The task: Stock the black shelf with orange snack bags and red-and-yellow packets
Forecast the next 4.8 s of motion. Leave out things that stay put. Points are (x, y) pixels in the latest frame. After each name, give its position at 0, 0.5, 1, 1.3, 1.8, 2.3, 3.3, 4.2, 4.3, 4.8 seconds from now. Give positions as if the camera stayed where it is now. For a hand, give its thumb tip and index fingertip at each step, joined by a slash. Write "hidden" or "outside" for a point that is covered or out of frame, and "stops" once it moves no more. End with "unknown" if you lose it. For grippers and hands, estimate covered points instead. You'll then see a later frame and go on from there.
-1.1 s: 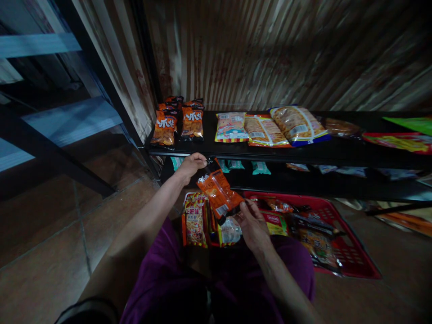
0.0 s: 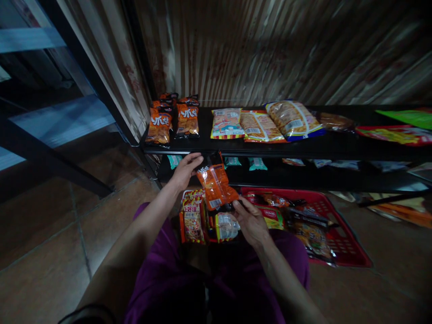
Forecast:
orange snack bag: (217, 183) (228, 174) (227, 178) (226, 184) (219, 179) (218, 182) (223, 184) (220, 183) (220, 182) (216, 181)
left hand: (204, 159)/(201, 156) (226, 197)/(220, 185) (221, 198)/(218, 189) (219, 202)/(216, 194) (219, 194)/(222, 196) (225, 199)/(220, 199) (215, 210)/(216, 194) (208, 213)/(211, 198) (207, 214)/(211, 199) (208, 196)/(208, 191)
right hand: (233, 201)/(233, 195) (236, 194)/(239, 192) (251, 180)/(240, 178) (241, 168)/(244, 169) (233, 161)/(234, 163) (231, 164)/(236, 165) (236, 175)/(220, 178) (223, 180)/(217, 182) stops

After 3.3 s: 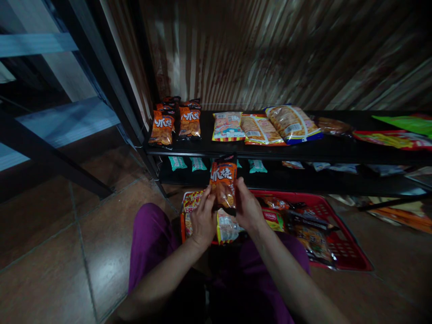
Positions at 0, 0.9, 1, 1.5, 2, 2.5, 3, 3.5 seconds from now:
orange snack bag: (224, 184) (221, 184) (221, 183) (217, 182) (210, 172) (198, 140) (192, 129) (190, 124)
left hand: (216, 210)/(217, 194) (210, 213)/(213, 198) (209, 213)/(212, 199) (210, 195)/(210, 191) (199, 187)/(194, 177) (189, 160)/(187, 151) (184, 148)/(181, 137) (182, 142)/(181, 129)
right hand: (237, 175)/(222, 178) (224, 180)/(218, 183) (224, 179)/(217, 182) (223, 179)/(218, 181) (214, 184)/(213, 173) (199, 151)/(199, 144) (193, 139)/(195, 134) (193, 136)/(194, 129)

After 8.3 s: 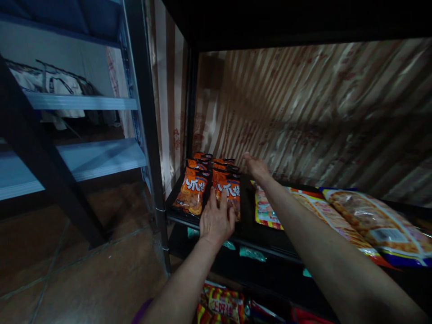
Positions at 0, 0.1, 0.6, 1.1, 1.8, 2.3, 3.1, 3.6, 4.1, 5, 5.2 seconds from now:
left hand: (229, 211)/(224, 190) (229, 210)/(224, 190) (230, 209)/(220, 191) (222, 191)/(210, 184) (224, 183)/(217, 182) (225, 183)/(211, 181) (227, 262)/(230, 235) (229, 261)/(228, 232) (221, 250)/(215, 224) (199, 219)/(192, 199) (199, 214)/(193, 195)
right hand: (241, 155)/(238, 160) (241, 158)/(239, 162) (239, 190)/(244, 180) (236, 193)/(242, 188) (234, 187)/(234, 184) (235, 187)/(235, 183) (237, 189)/(240, 184) (233, 198)/(239, 190) stops

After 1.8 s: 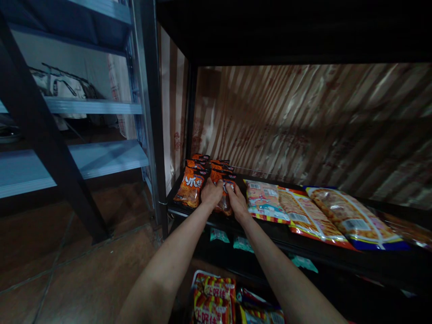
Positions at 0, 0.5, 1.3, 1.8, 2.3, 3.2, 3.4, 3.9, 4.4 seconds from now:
left hand: (219, 180)/(213, 180) (220, 180)/(208, 179) (220, 245)/(222, 223) (222, 245)/(221, 222) (215, 236)/(210, 214) (196, 211)/(191, 193) (197, 207)/(192, 190) (197, 203)/(191, 188) (196, 202)/(191, 187)
right hand: (227, 184)/(229, 182) (229, 184)/(229, 181) (230, 185)/(234, 181) (227, 193)/(232, 187) stops

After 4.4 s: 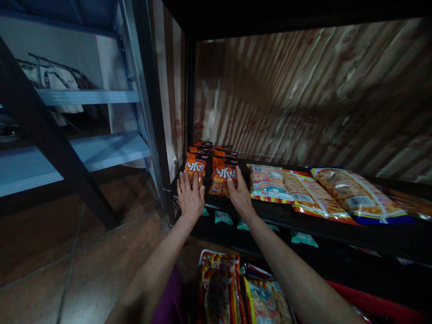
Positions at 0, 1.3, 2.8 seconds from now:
left hand: (201, 187)/(195, 174) (201, 174)/(196, 164) (230, 220)/(234, 204)

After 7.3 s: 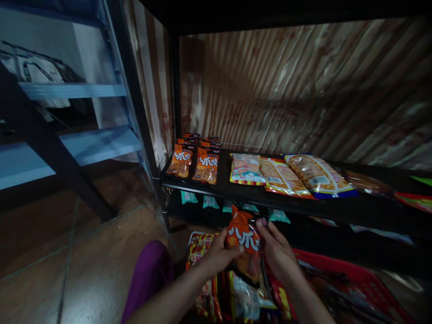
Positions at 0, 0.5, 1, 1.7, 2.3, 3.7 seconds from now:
orange snack bag: (244, 245) (243, 234) (238, 237) (234, 235) (237, 229) (241, 221)
left hand: (247, 251)/(241, 230) (240, 251)/(235, 234) (235, 257)/(230, 237) (226, 253)/(224, 235) (232, 256)/(227, 234) (237, 253)/(230, 228)
right hand: (256, 222)/(255, 218) (257, 209)/(261, 213) (245, 208)/(245, 202) (234, 196)/(237, 200) (237, 194)/(240, 195) (249, 189)/(251, 189)

